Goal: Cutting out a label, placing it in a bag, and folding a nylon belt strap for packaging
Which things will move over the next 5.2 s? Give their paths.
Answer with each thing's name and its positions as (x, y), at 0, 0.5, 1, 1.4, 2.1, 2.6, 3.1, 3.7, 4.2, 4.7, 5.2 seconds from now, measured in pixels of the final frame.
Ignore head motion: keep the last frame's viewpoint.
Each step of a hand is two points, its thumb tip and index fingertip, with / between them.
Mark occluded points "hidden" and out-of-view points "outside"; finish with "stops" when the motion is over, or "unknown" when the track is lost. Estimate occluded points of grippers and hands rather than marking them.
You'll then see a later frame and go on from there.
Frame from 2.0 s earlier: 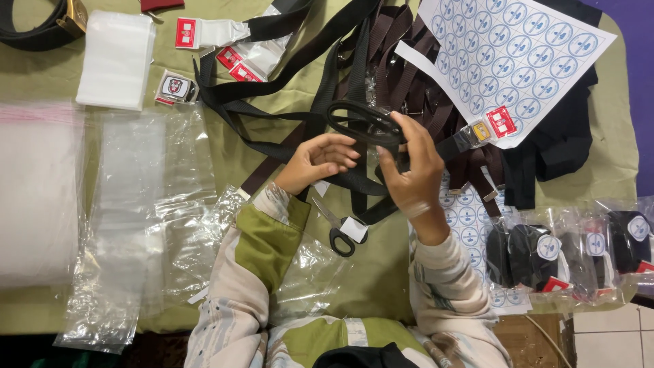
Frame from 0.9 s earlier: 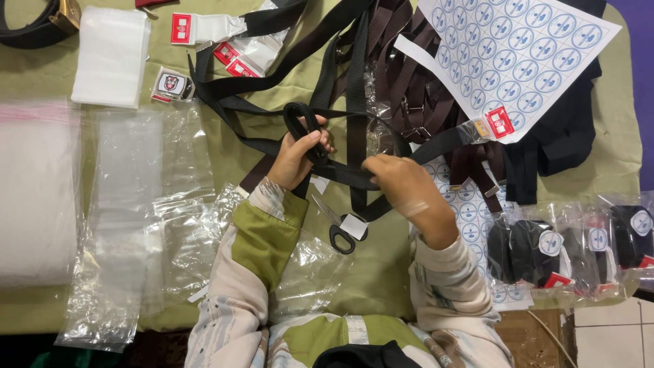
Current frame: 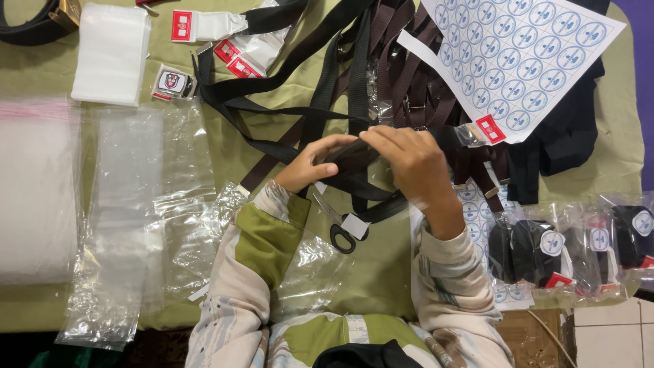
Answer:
black nylon belt with yellow-emblem buckle and red tag: (356, 155) (342, 138) (323, 148) (336, 166) (369, 141) (440, 98) (350, 136) (336, 141) (328, 146) (327, 152) (336, 165)
left hand: (340, 168)/(357, 136) (329, 144)/(339, 119) (320, 135)/(324, 116) (340, 164)/(351, 134) (329, 157)/(352, 131) (328, 154)/(349, 129) (323, 159)/(347, 126) (328, 148)/(338, 125) (325, 137)/(333, 120) (324, 137)/(331, 122) (334, 160)/(348, 137)
right hand: (382, 143)/(364, 132) (354, 150)/(362, 123) (351, 165)/(337, 151) (369, 184)/(361, 163) (379, 156)/(387, 120) (447, 119)/(483, 91) (353, 149)/(376, 119) (338, 161)/(355, 141) (358, 177)/(342, 147) (375, 202)/(353, 180) (366, 166)/(362, 153)

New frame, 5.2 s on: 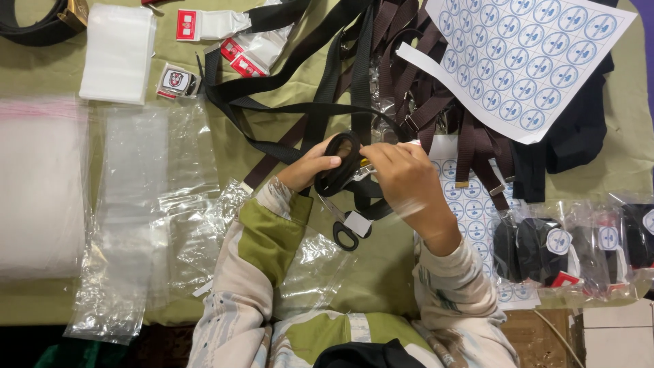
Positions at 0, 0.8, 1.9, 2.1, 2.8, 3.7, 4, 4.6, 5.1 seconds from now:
black nylon belt with yellow-emblem buckle and red tag: (339, 164) (341, 181) (387, 140) (377, 146) (347, 183) (445, 165) (426, 171) (369, 168) (333, 202)
left hand: (338, 158)/(351, 135) (338, 215)/(359, 196) (314, 145)/(350, 128) (316, 143)/(355, 133) (335, 164)/(356, 158) (327, 196)/(342, 207) (247, 178)/(264, 194) (108, 96)/(116, 97) (59, 125)/(50, 117)
right hand: (369, 164)/(365, 151) (345, 202)/(338, 154) (405, 150)/(428, 106) (392, 162)/(409, 120) (372, 184)/(354, 154) (644, 148)/(624, 136) unknown

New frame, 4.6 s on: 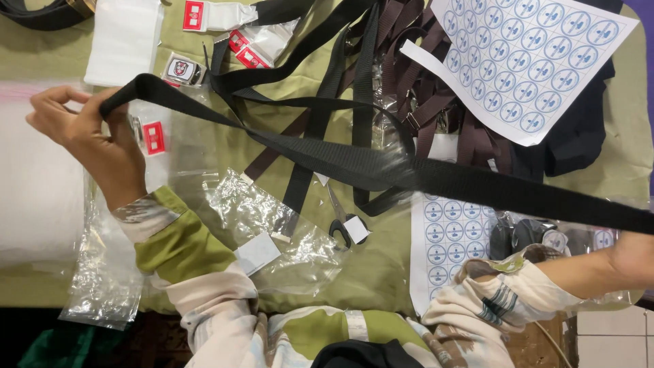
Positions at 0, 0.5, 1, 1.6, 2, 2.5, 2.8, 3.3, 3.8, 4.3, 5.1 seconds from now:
black nylon belt with yellow-emblem buckle and red tag: (373, 169) (335, 201) (343, 182) (317, 175) (374, 191) (341, 172) (345, 172) (354, 173) (345, 175) stops
left hand: (116, 86)/(124, 88) (66, 113)/(57, 105) (132, 129)/(134, 113) (410, 216)/(427, 189) (376, 182)/(383, 177) (343, 134)/(339, 131) (349, 143)/(354, 131) (367, 157)/(366, 128) (356, 141)/(353, 132) (353, 141)/(345, 132) (352, 142)/(344, 135)

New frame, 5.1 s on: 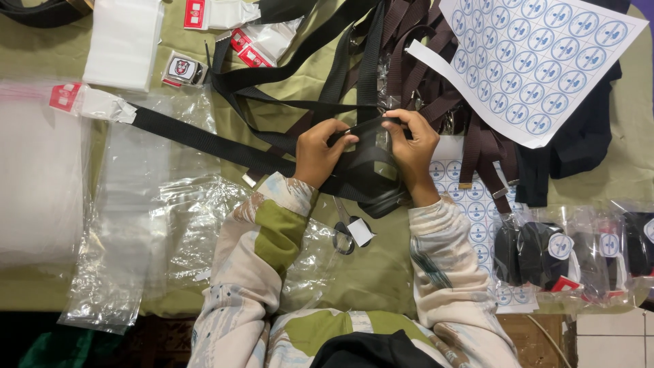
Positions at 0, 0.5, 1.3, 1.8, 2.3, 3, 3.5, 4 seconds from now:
left hand: (357, 136)/(348, 130) (356, 137)/(349, 131) (355, 175)/(353, 164) (347, 131)/(342, 120) (349, 131)/(338, 123) (347, 127)/(332, 123) (347, 130)/(337, 121) (347, 131)/(335, 126)
right hand: (381, 118)/(386, 113) (379, 121)/(383, 116) (424, 149)/(415, 153) (374, 125)/(370, 121) (369, 120)/(370, 119) (365, 128)/(368, 114) (366, 129)/(372, 120) (361, 137)/(365, 125)

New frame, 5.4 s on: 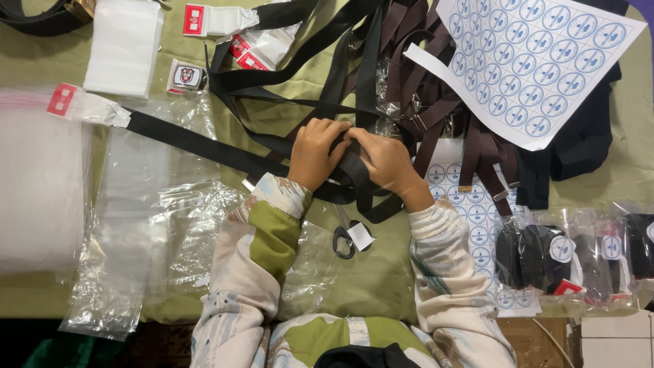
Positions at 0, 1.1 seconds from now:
right hand: (363, 150)/(346, 132) (382, 148)/(374, 142)

